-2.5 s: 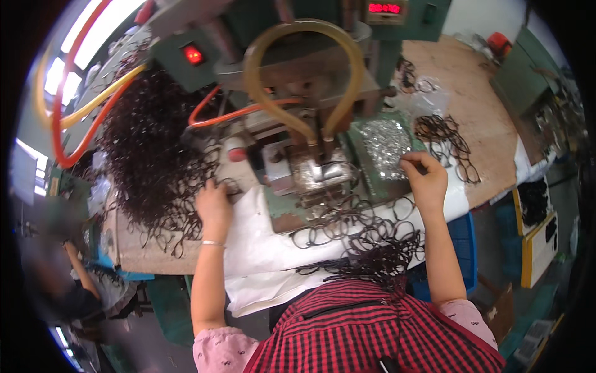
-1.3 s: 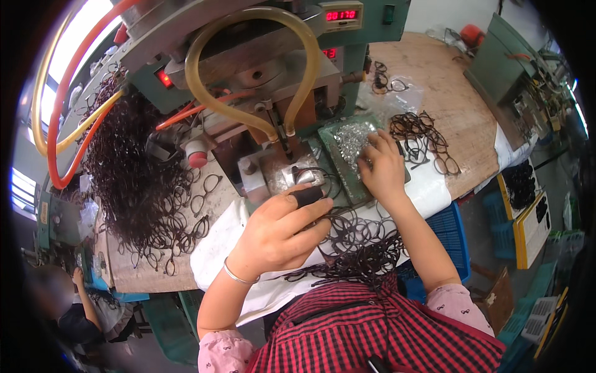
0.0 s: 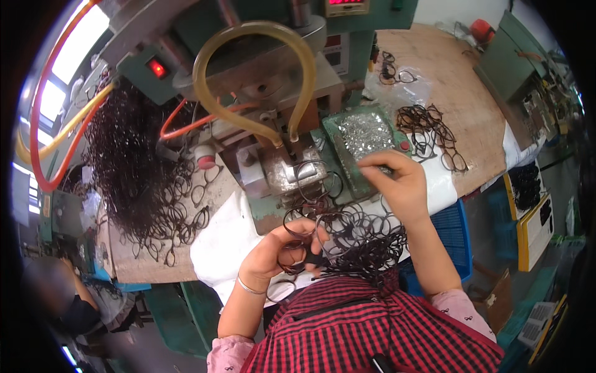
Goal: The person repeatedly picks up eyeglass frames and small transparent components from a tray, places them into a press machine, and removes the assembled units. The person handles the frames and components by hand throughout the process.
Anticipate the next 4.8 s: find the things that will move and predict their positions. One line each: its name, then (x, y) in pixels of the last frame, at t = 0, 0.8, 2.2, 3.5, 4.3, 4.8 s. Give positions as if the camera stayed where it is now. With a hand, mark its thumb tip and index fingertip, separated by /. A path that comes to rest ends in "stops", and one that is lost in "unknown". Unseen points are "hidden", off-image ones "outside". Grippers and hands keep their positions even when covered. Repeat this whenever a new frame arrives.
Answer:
dark eyeglass frame: (302, 238) (281, 291) (316, 183) (307, 187) hidden hidden
dark eyeglass frame: hidden hidden hidden (310, 234) (164, 141) (312, 179)
left hand: (287, 230)/(323, 234) (252, 327)/(217, 306) (313, 229)/(316, 220) (314, 224)/(304, 227) (163, 154)/(171, 134) (308, 199)/(331, 212)
right hand: (366, 169)/(364, 161) (305, 176)/(303, 131) (372, 141)/(370, 136) (303, 157)/(311, 113) (305, 159)/(312, 116) (381, 165)/(386, 160)

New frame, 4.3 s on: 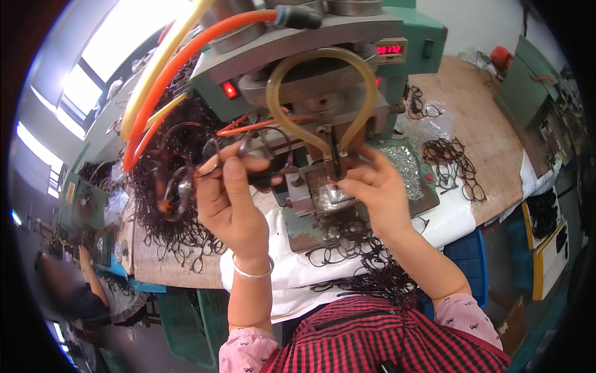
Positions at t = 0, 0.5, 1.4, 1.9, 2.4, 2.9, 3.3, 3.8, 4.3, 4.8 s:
dark eyeglass frame: (228, 157) (349, 203) (347, 209) (347, 209) (347, 209) hidden hidden hidden hidden hidden
dark eyeglass frame: hidden (244, 200) (244, 200) (240, 189) (258, 216) (293, 250) (354, 202) stops
dark eyeglass frame: hidden hidden hidden hidden hidden hidden hidden hidden (254, 191) (250, 246)
left hand: (229, 167)/(237, 151) (344, 220)/(363, 232) (273, 241)/(278, 236) (239, 202)/(236, 201) (241, 201)/(247, 201) (255, 216)/(272, 212) (349, 219)/(358, 226) (255, 202)/(254, 200) (246, 193)/(243, 190) (236, 221)/(223, 201)
right hand: (344, 185)/(350, 148) (406, 194)/(411, 189) (402, 163)/(404, 158) (408, 179)/(408, 174) (349, 177)/(352, 148) (357, 199)/(359, 165) (400, 176)/(403, 171) (411, 181)/(411, 175) (422, 198)/(422, 192) (349, 183)/(354, 157)

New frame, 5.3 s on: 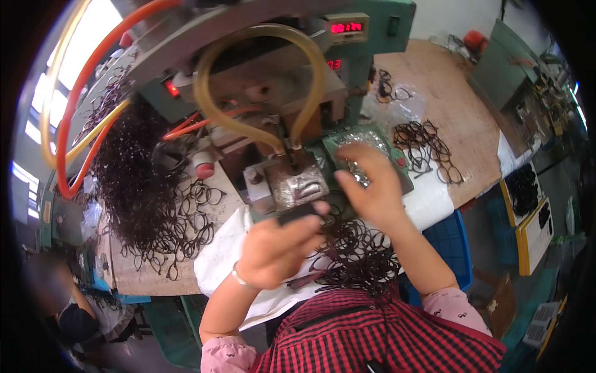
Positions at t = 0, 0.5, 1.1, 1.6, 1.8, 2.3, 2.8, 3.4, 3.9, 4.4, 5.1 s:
dark eyeglass frame: (312, 224) (314, 199) (313, 200) (313, 200) (313, 200) hidden hidden hidden hidden hidden hidden
dark eyeglass frame: hidden hidden (202, 233) (217, 206) (219, 216) (286, 255) (314, 208) (320, 199) (320, 199) hidden hidden
dark eyeglass frame: hidden hidden hidden hidden hidden hidden hidden (201, 190) (198, 194) (181, 165) (315, 204)
left hand: (304, 230)/(303, 215) (332, 230)/(331, 222) (182, 201)/(181, 200) (212, 189)/(210, 195) (203, 203)/(207, 206) (273, 229)/(289, 226) (316, 209)/(336, 220) (186, 198)/(189, 192) (192, 196)/(193, 195) (175, 181)/(168, 179) (324, 236)/(325, 235)
right hand: (344, 179)/(345, 158) (376, 158)/(377, 155) (365, 159)/(364, 152) (334, 175)/(331, 161) (312, 173)/(317, 147) (350, 179)/(351, 157) (378, 159)/(378, 156) (362, 165)/(360, 158) (335, 174)/(333, 158) (298, 179)/(304, 148) (375, 159)/(374, 154)

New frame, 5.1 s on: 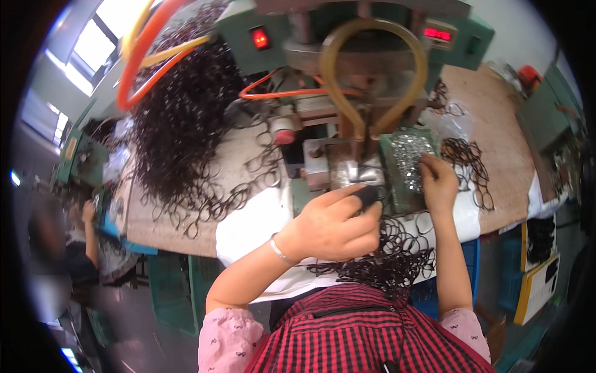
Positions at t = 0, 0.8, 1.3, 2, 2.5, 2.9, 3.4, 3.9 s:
dark eyeglass frame: (264, 163) (271, 173) (235, 181) (380, 190) stops
bunch of dark eyeglass frames: hidden (271, 178) (238, 195) (352, 272) (363, 274) (360, 252) (355, 237) (344, 260)
left hand: (367, 227)/(370, 225) (265, 149)/(264, 150) (214, 162)/(220, 159) (357, 204)/(365, 220) (364, 201)/(377, 213) (356, 255)/(370, 250) (331, 236)/(364, 254) (338, 259)/(347, 259)
right hand: (422, 166)/(423, 160) (424, 181)/(424, 173) (366, 163)/(378, 131) (415, 174)/(418, 167) (423, 161)/(423, 156) (419, 155)/(419, 150) (394, 168)/(393, 154) (355, 167)/(367, 128)

